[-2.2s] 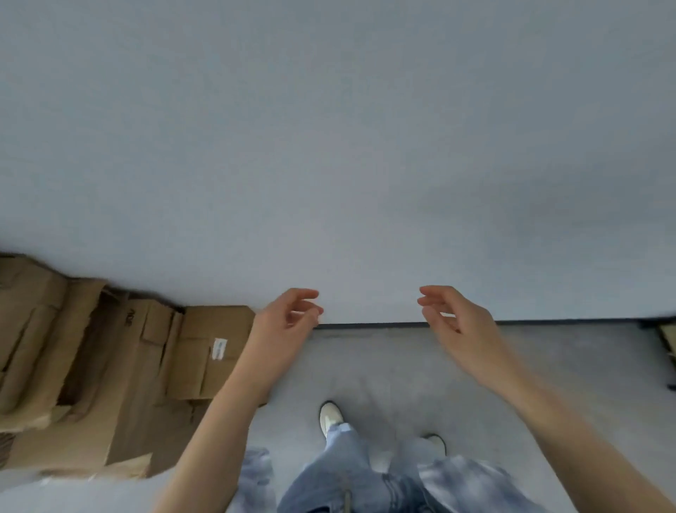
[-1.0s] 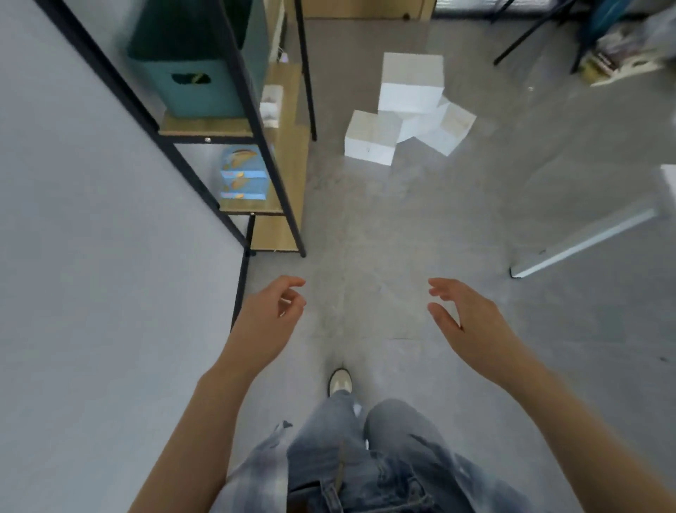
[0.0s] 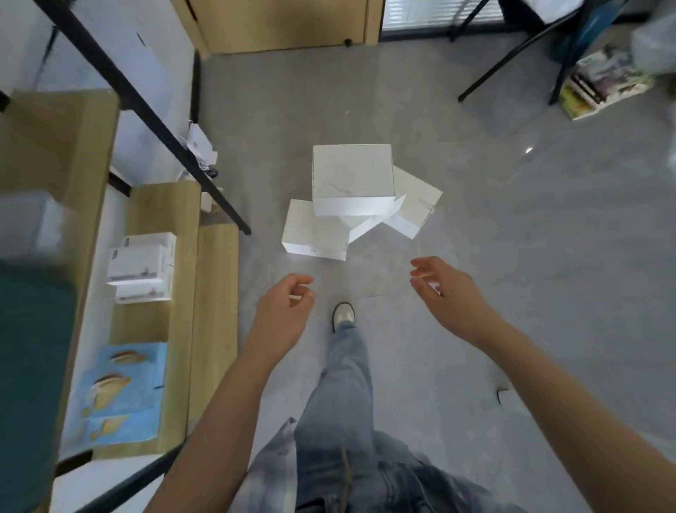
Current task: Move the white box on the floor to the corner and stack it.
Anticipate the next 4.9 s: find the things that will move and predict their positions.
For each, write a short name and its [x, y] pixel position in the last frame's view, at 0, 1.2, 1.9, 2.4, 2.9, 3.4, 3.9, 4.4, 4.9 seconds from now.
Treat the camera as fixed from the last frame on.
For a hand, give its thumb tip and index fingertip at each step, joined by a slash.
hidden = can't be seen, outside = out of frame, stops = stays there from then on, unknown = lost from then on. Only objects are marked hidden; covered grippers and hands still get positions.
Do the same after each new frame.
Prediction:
white box with curved brown stain: [353, 180] [353, 175] [354, 161] [342, 100] [299, 103] [285, 346] outside outside hidden
left hand: [309, 289]/[312, 280] [321, 169]/[308, 174] [319, 156]/[314, 163] [289, 97]/[281, 111] [256, 142]/[256, 167] [301, 452]/[311, 450] outside outside unknown
right hand: [413, 279]/[411, 266] [384, 158]/[390, 170] [386, 142]/[391, 153] [389, 68]/[389, 80] [321, 42]/[320, 54] [256, 266]/[261, 270] outside outside unknown

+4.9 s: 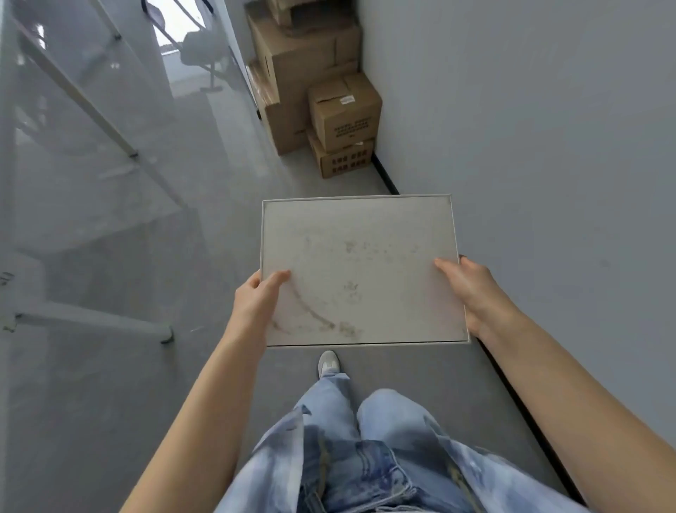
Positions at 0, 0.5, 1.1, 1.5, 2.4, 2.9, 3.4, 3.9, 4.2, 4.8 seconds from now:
white box with curved brown stain: [361, 271] [351, 134] [342, 53] [338, 62] [338, 87] [345, 77] stops
left hand: [287, 269]/[289, 268] [295, 112]/[296, 116] [310, 37]/[303, 47] [316, 57]/[307, 63] [320, 85]/[314, 89] [329, 76]/[322, 81] [332, 46]/[329, 53] outside outside [426, 74]/[431, 72]
right hand: [434, 260]/[427, 261] [404, 109]/[400, 112] [371, 25]/[374, 26] [363, 41]/[364, 40] [367, 74]/[367, 86] [374, 65]/[374, 71] [376, 31]/[380, 41] outside/[395, 6] [395, 2]/[402, 9] [420, 127]/[436, 137]

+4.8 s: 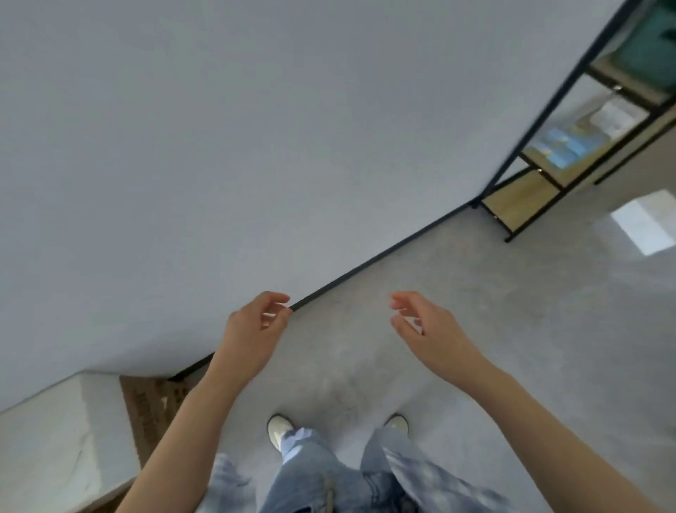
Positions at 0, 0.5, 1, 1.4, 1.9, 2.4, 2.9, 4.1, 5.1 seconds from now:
left hand: [286, 312]/[292, 305] [562, 282]/[572, 276] outside outside outside outside outside outside outside
right hand: [392, 315]/[389, 296] [673, 325]/[665, 310] outside outside outside outside outside outside outside

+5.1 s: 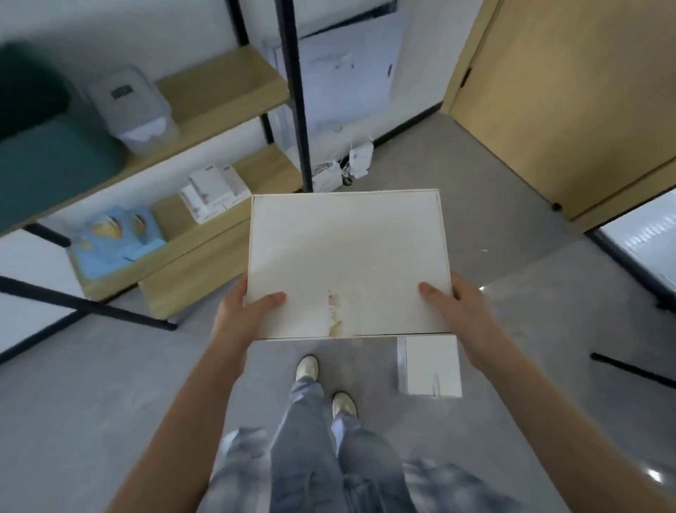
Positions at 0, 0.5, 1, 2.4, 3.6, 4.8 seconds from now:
white box with brown tape residue: [349, 264] [148, 371] outside outside outside outside
left hand: [281, 296]/[270, 274] [76, 474]/[52, 452] outside unknown
right hand: [422, 284]/[422, 272] [221, 343]/[220, 336] outside outside outside outside

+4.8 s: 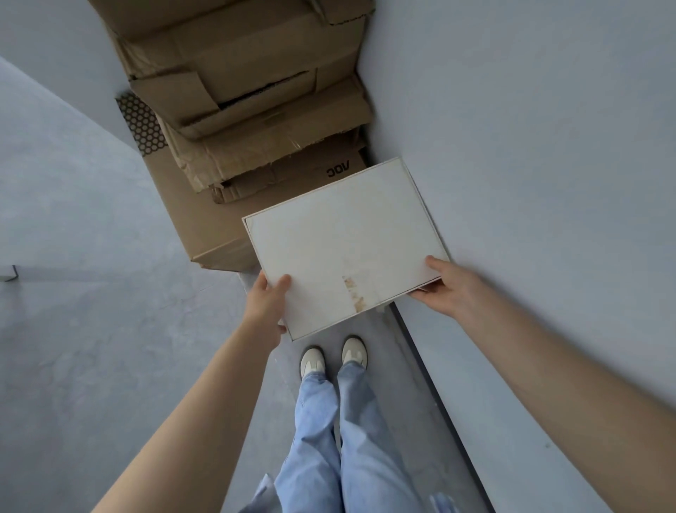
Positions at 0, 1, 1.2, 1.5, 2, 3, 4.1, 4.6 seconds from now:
left hand: [288, 278]/[287, 270] [287, 298]/[298, 281] [327, 348]/[344, 331] [419, 509]/[441, 498] outside outside outside outside
right hand: [418, 260]/[416, 261] [487, 357]/[469, 338] [516, 457]/[507, 422] outside outside outside unknown

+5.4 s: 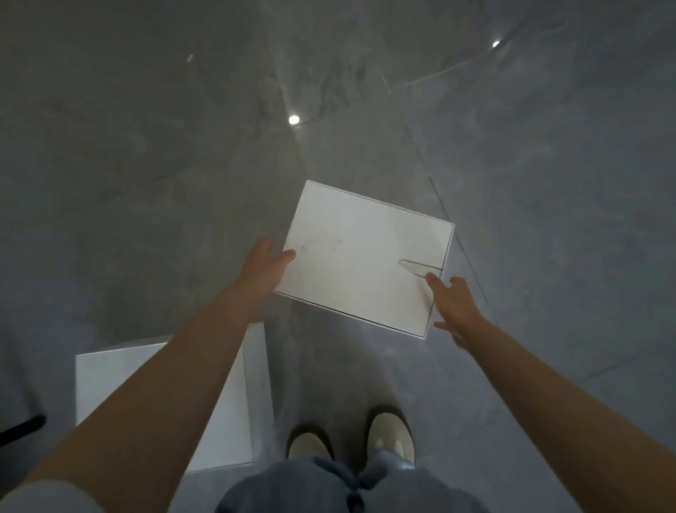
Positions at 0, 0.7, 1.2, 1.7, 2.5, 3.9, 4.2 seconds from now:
white box with peeling clear tape: [364, 258] [365, 275] hidden hidden hidden hidden hidden
left hand: [294, 250]/[274, 241] [277, 288]/[258, 254] unknown
right hand: [428, 272]/[447, 280] [449, 319]/[455, 302] unknown

